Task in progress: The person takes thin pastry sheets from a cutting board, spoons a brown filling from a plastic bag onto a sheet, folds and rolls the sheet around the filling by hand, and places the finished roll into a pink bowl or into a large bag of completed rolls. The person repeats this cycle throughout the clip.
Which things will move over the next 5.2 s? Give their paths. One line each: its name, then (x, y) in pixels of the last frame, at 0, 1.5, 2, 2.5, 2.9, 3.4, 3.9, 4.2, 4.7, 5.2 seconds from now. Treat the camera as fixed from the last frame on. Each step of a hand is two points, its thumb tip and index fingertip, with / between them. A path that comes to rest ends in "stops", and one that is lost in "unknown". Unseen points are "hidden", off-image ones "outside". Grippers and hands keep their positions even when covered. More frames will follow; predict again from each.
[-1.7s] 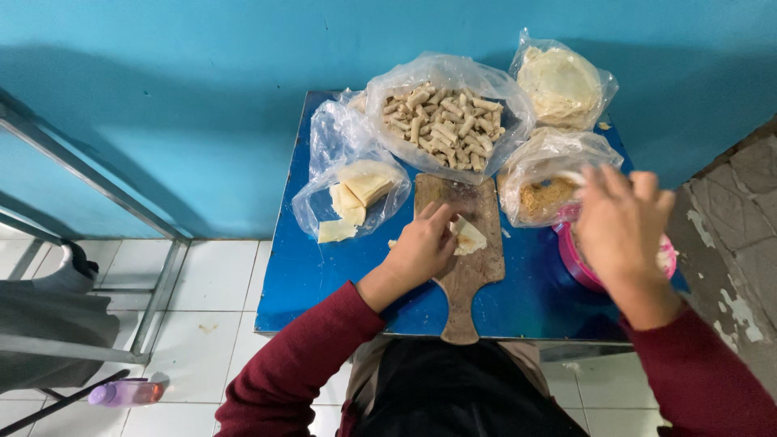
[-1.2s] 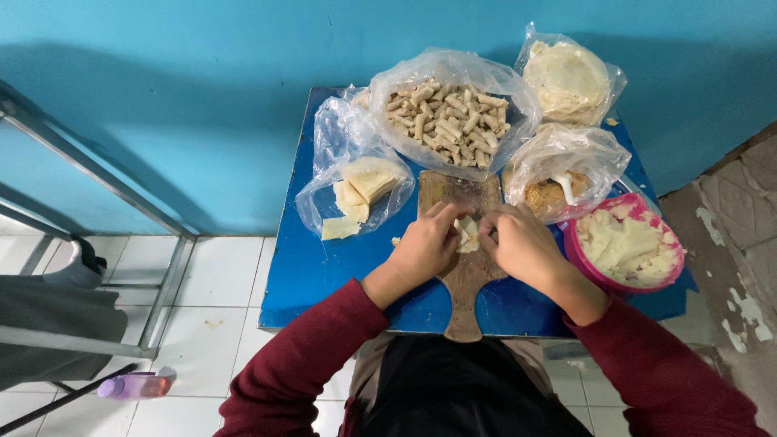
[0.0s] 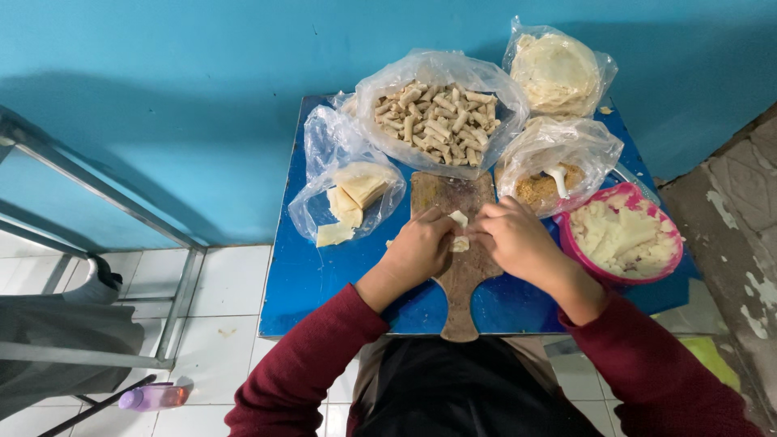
filled pastry roll: (459, 233) (458, 216) (455, 215) (454, 210) (456, 203) (458, 196) (454, 196) hidden hidden hidden
left hand: (451, 237)/(456, 231) (443, 220)/(447, 220) (452, 222)/(445, 213) (449, 218)/(442, 208) (448, 209)/(447, 200) (445, 208)/(449, 187) (436, 199)/(426, 197) (417, 137)/(406, 130) (332, 210)/(332, 197) (341, 197)/(336, 197)
right hand: (472, 240)/(468, 234) (459, 222)/(467, 215) (460, 224)/(466, 218) (462, 216)/(464, 208) (467, 204)/(464, 198) (471, 198)/(460, 182) (457, 209)/(458, 180) (457, 206)/(460, 172) (456, 216)/(454, 198) (460, 218)/(458, 203)

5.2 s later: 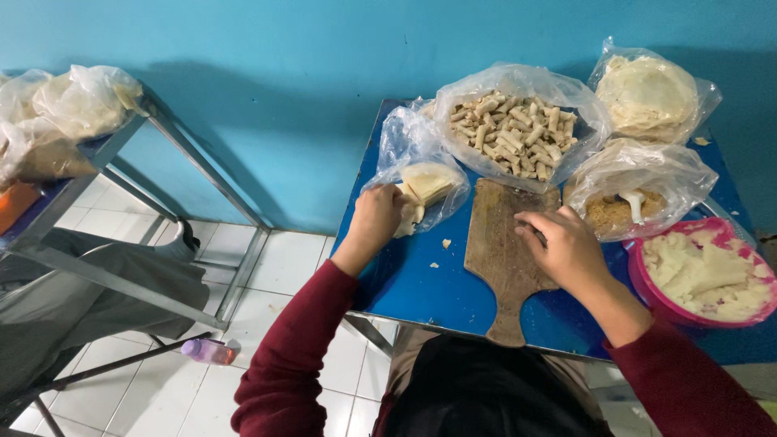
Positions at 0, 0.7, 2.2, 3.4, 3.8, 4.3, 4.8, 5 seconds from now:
thin pastry sheet: hidden hidden (522, 206) (504, 212) (526, 208) (511, 224) (506, 221) (505, 221)
thin pastry sheet: hidden hidden (499, 216) (495, 207) (491, 204) (478, 195) stops
left hand: (403, 196)/(398, 196) (400, 200)/(394, 197) (484, 220)/(499, 203) (483, 207)/(496, 192) (477, 210)/(487, 189) (468, 201)/(475, 180) stops
right hand: (519, 232)/(519, 217) (474, 307)/(461, 284) (543, 196)/(528, 198) (501, 229)/(511, 210) (546, 190)/(541, 194) (510, 241)/(515, 237) (497, 236)/(507, 235) (489, 235)/(495, 229)

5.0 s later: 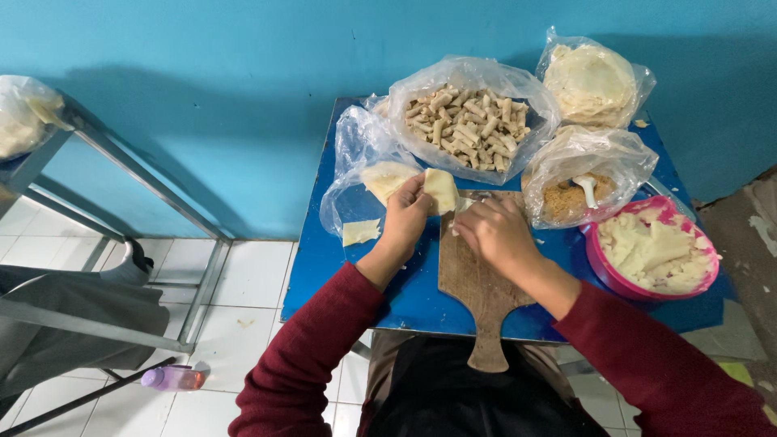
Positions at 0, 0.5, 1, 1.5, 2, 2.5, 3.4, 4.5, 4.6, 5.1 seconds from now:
thin pastry sheet: (441, 189) (440, 234) hidden hidden hidden (430, 241) (456, 212) (459, 216) (458, 215) (504, 195)
left hand: (430, 197)/(436, 174) (446, 211)/(438, 217) (462, 241)/(452, 232) (459, 232)/(454, 226) (458, 232)/(456, 224) (451, 230)/(440, 209) (439, 212)/(455, 174) (455, 210)/(455, 180) (457, 218)/(456, 180) (437, 207)/(431, 165)
right hand: (454, 229)/(460, 222) (481, 219)/(491, 213) (494, 218)/(501, 214) (494, 206)/(499, 206) (499, 216)/(508, 209) (490, 218)/(508, 212) (457, 228)/(469, 209) (471, 223)/(468, 216) (471, 224)/(466, 219) (509, 191)/(507, 195)

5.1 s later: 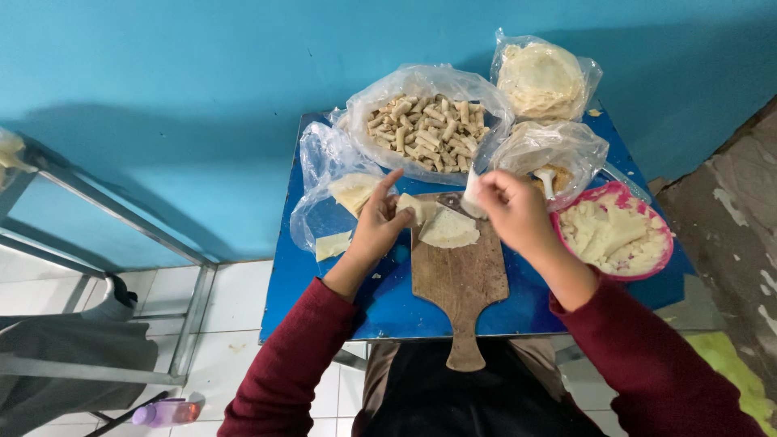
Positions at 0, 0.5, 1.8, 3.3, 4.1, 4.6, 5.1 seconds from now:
thin pastry sheet: (474, 194) (447, 231) (459, 247) (454, 234) stops
thin pastry sheet: (413, 210) (412, 207) hidden (443, 254) (443, 257) (440, 249) (440, 249)
small torn pastry sheet: (333, 245) (333, 245) (333, 245) (333, 245) (333, 245) (385, 254) (442, 264)
left hand: (412, 213)/(402, 171) (415, 207)/(402, 169) (440, 251)/(448, 213) (438, 257)/(435, 232) (449, 270)/(436, 242) (343, 244)/(339, 243) (435, 276)/(437, 258)
right hand: (479, 190)/(477, 194) (447, 256)/(451, 251) (467, 239)/(469, 231) (457, 244)/(456, 237) (454, 254)/(458, 243) (452, 249)/(462, 229) (451, 274)/(448, 270)

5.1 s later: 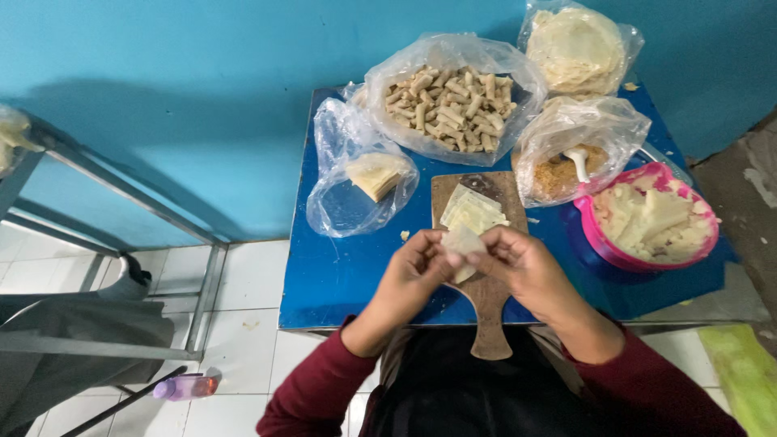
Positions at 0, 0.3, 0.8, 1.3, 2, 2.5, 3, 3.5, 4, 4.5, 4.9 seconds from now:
small torn pastry sheet: (463, 248) (479, 251) (481, 258) (477, 257) (475, 260) (489, 268) (483, 282) (476, 252) stops
left hand: (454, 259)/(455, 241) (472, 276)/(469, 244) (472, 283)/(472, 246) (475, 283)/(473, 247) (469, 276)/(467, 246) (472, 281)/(473, 243) (472, 281)/(461, 265) (458, 261)/(448, 259) (435, 268)/(447, 259) (391, 184)/(381, 148) (378, 161)/(369, 159)
right hand: (470, 258)/(467, 254) (488, 260)/(488, 257) (492, 262)/(494, 258) (489, 267)/(493, 259) (486, 271)/(493, 259) (520, 279)/(501, 281) (487, 282)/(482, 232) (479, 249)/(482, 209) (477, 244)/(493, 210) stops

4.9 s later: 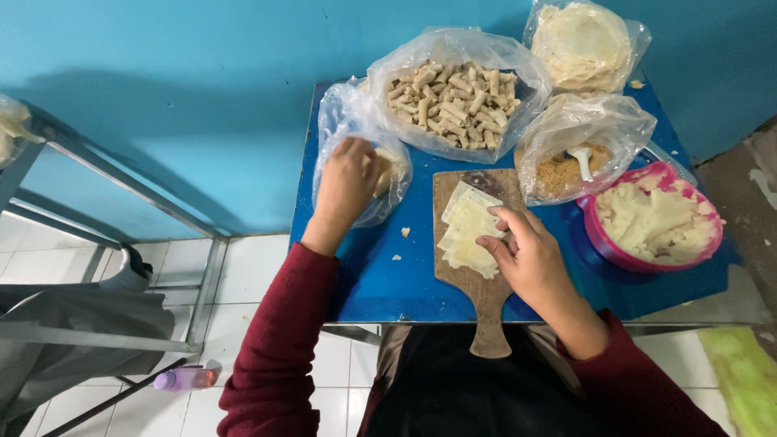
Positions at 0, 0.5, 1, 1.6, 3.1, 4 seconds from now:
small stack of pastry sheets: (381, 170) (356, 212) (355, 214) stops
left hand: (380, 157)/(371, 155) (352, 188)/(358, 185) (381, 187)/(376, 174) (351, 150)/(348, 150) (362, 185)/(351, 187) (373, 184)/(373, 181)

